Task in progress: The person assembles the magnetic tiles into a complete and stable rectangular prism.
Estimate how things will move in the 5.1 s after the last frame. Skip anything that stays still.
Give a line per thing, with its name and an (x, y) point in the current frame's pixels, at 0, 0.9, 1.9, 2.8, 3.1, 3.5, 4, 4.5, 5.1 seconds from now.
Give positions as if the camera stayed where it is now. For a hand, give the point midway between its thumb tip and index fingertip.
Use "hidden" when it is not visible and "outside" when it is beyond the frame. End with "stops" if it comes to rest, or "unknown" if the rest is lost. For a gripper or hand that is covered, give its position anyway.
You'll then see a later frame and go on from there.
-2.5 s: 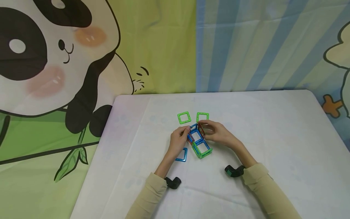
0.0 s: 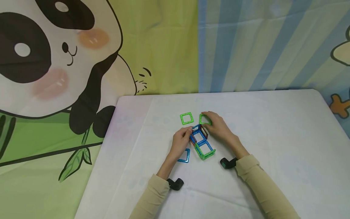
green square magnetic tile: (206, 120) (209, 126) (211, 128) (213, 138) (213, 140) (212, 142) (213, 143) (213, 144) (213, 140)
right hand: (202, 119) (206, 125) (209, 126) (212, 137) (212, 140) (210, 142) (211, 143) (211, 145) (214, 142)

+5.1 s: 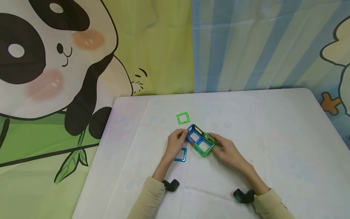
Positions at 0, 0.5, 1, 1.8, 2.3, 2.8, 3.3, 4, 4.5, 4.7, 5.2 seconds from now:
green square magnetic tile: (209, 139) (209, 132) (208, 130) (207, 131) (207, 131) (207, 131) (207, 131) (208, 131) (208, 131) (208, 131) hidden
blue square magnetic tile: (180, 155) (180, 155) (180, 155) (180, 155) (180, 155) (180, 155) (181, 154) (194, 156) (203, 151) (206, 144) (210, 138)
left hand: (187, 131) (186, 136) (186, 139) (185, 137) (181, 154) (176, 156) (176, 154) (190, 157) (200, 153) (202, 146) (207, 138)
right hand: (209, 141) (213, 134) (214, 132) (209, 137) stops

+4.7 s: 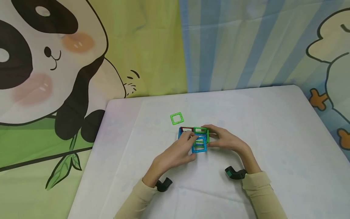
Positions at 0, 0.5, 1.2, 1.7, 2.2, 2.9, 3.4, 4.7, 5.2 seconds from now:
blue square magnetic tile: (199, 144) (203, 137) (204, 134) (202, 134) stops
left hand: (195, 146) (200, 138) (201, 135) (200, 135) (200, 135) (199, 134) (195, 132) (175, 122) (176, 121)

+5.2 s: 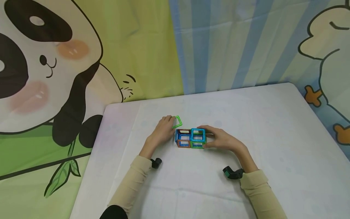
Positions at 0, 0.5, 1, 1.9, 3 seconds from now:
green square magnetic tile: (176, 122) (174, 125) (172, 125) (181, 133) (182, 134)
left hand: (173, 122) (170, 125) (172, 125) (181, 136) (180, 136)

